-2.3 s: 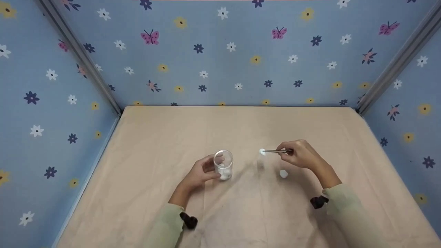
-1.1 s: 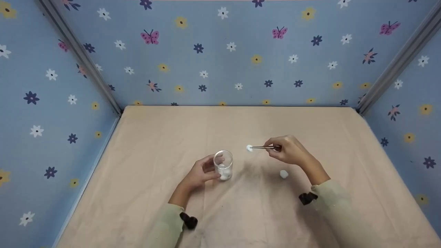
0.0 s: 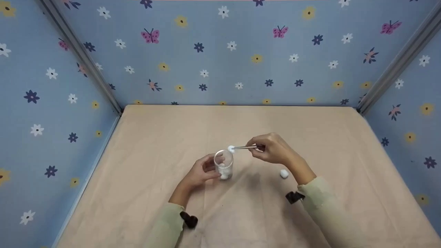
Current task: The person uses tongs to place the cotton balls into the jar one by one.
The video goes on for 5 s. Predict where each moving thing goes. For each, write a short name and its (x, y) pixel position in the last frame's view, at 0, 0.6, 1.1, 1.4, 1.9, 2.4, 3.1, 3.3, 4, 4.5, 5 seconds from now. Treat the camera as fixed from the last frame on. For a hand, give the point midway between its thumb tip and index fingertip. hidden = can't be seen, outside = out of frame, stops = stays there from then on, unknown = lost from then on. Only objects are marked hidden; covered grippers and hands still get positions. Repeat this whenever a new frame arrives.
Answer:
metal tongs: (247, 147) (242, 150) (242, 150) (242, 150) (246, 151) (259, 153) (273, 155) (276, 155) (291, 160) (295, 164) (296, 168)
white cotton ball: (232, 149) (226, 151) (227, 156) (226, 163) stops
right hand: (244, 146) (238, 148) (238, 148) (238, 148) (243, 149) (254, 150) (269, 153) (272, 153) (286, 158) (290, 162) (291, 167)

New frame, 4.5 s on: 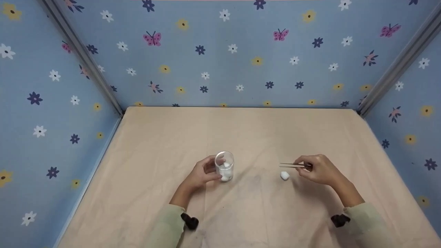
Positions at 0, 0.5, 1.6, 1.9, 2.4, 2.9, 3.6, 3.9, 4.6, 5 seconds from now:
metal tongs: (296, 165) (296, 170) (297, 174) (297, 173) (297, 172) (296, 166) (295, 157) (292, 154) (280, 151) (274, 150)
white cotton ball: (285, 176) (285, 176) (285, 176) (285, 176) (284, 174) (283, 168) (281, 157) (278, 154) (266, 152) (260, 150)
right hand: (291, 164) (291, 169) (292, 173) (293, 173) (293, 172) (292, 166) (291, 156) (287, 153) (275, 150) (270, 149)

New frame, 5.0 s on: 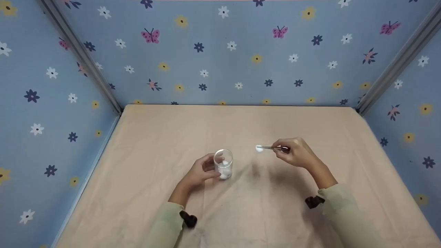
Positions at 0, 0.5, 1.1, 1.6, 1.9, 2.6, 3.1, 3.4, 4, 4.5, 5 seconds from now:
metal tongs: (273, 148) (266, 147) (254, 146) (244, 148) (241, 150) (241, 151) (241, 151) (241, 152) (248, 154) (258, 153) (266, 151)
white cotton ball: (259, 148) (251, 148) (239, 147) (230, 150) (227, 152) (227, 156) (227, 156) (227, 158) (229, 158) (224, 163) (224, 163)
right hand: (269, 147) (262, 146) (250, 145) (240, 146) (237, 148) (237, 150) (237, 149) (238, 151) (244, 152) (253, 151) (261, 149)

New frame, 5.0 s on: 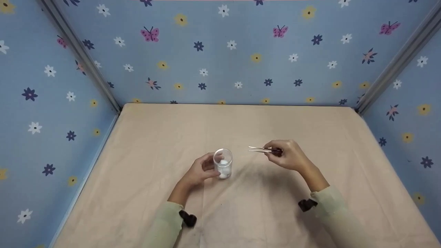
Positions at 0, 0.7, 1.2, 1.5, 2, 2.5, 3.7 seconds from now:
metal tongs: (265, 150) (271, 148) (273, 153) (271, 155) (269, 161) (270, 166) (270, 167)

